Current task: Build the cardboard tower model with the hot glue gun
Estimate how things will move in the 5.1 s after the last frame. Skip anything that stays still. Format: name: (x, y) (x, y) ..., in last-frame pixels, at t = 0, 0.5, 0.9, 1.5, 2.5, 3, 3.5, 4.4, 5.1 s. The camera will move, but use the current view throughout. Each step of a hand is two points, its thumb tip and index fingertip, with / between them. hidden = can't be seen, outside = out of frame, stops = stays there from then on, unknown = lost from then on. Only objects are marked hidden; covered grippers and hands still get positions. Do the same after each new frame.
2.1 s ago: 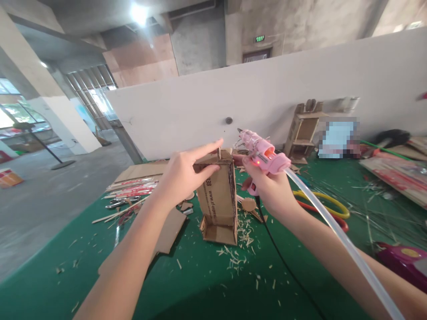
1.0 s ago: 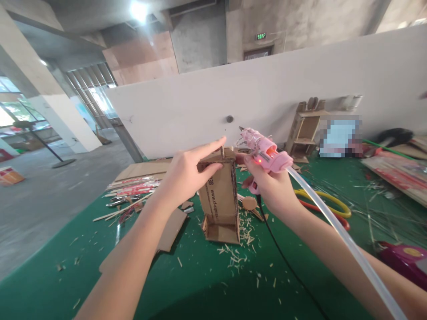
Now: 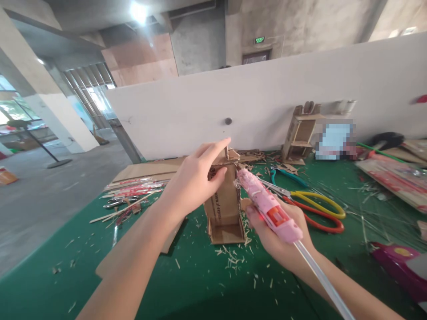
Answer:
cardboard tower model: (225, 199) (225, 200) (224, 199) (225, 200) (221, 197) stops
pink hot glue gun: (267, 204) (263, 207) (272, 206) (272, 205) (278, 203) (259, 205) (250, 207) (265, 191) (268, 193)
left hand: (221, 167)/(234, 142) (221, 169)/(238, 144) (220, 169)/(236, 144) (220, 169)/(234, 143) (227, 175)/(222, 140) (215, 171)/(211, 139) (210, 171)/(208, 139) (213, 172)/(216, 143) (214, 173)/(217, 143)
right hand: (247, 210)/(257, 222) (245, 210)/(258, 224) (250, 209)/(263, 228) (251, 208)/(265, 228) (253, 207)/(255, 220) (241, 212)/(239, 208) (240, 214)/(236, 210) (243, 197)/(257, 219) (245, 200)/(262, 227)

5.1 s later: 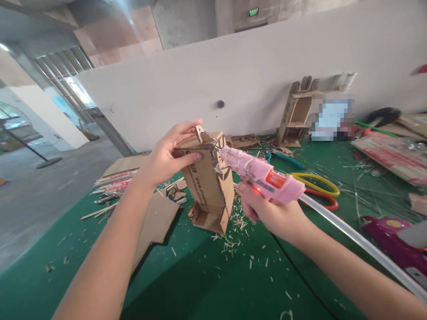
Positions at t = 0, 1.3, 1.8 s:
cardboard tower model: (208, 183) (211, 175) (221, 178)
pink hot glue gun: (262, 175) (295, 163) (298, 185)
left hand: (202, 158)/(203, 122) (210, 157)/(199, 132) (260, 193)/(214, 150)
right hand: (237, 184)/(255, 212) (269, 166)/(261, 166) (257, 187)/(248, 181)

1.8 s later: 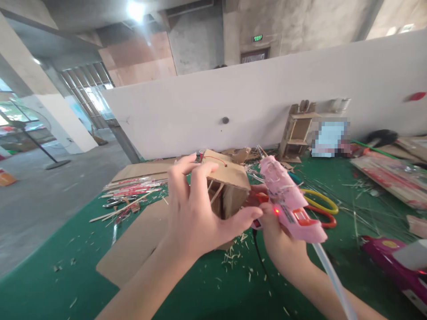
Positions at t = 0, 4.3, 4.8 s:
cardboard tower model: (225, 191) (231, 181) (231, 181)
left hand: (257, 205)/(221, 168) (228, 182)/(240, 184) (227, 182)/(238, 184)

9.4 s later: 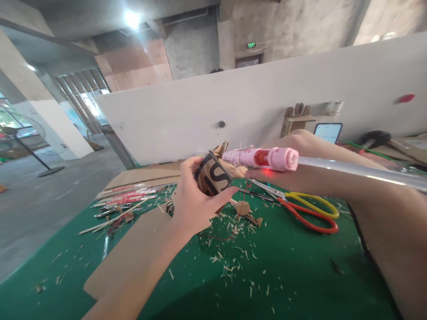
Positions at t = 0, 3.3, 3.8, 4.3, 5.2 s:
cardboard tower model: (213, 182) (217, 192) (210, 192) stops
pink hot glue gun: (262, 159) (237, 174) (236, 178) stops
left hand: (234, 191)/(203, 160) (209, 180)/(197, 184) (175, 170)/(194, 171) (189, 179)/(190, 185) (175, 192)/(177, 178)
right hand: (245, 172)/(258, 174) (232, 181)/(234, 175) (233, 185)/(234, 179) (260, 196)/(255, 198) (259, 197)/(257, 198)

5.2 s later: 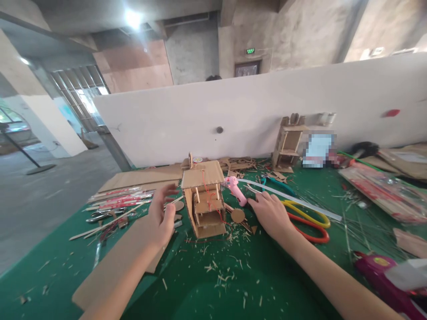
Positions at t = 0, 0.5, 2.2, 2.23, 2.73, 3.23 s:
left hand: (172, 201)/(175, 186) (200, 187)/(193, 144) (171, 196)/(173, 189) (171, 197)/(173, 190) (161, 192)/(157, 194) unknown
right hand: (255, 205)/(253, 206) (261, 209)/(253, 206) (248, 218)/(246, 218) (248, 219)/(245, 218) (247, 221)/(243, 219) (245, 224)/(241, 218)

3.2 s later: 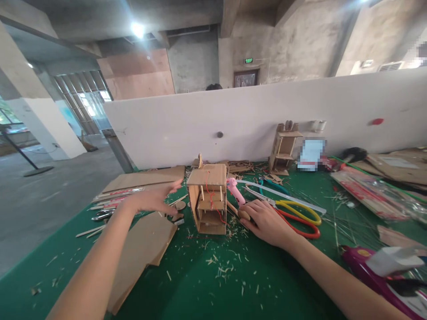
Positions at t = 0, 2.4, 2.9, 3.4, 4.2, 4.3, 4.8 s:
cardboard tower model: (209, 198) (182, 178) (195, 194) (211, 212) stops
cardboard pulley wheel with wooden axle: hidden hidden (239, 157) (243, 153) (219, 166) stops
right hand: (243, 219)/(240, 215) (207, 205)/(206, 197) (247, 165)/(236, 148) (240, 158)/(237, 143) (221, 175)/(217, 158) (220, 175)/(217, 158) (218, 173)/(222, 163)

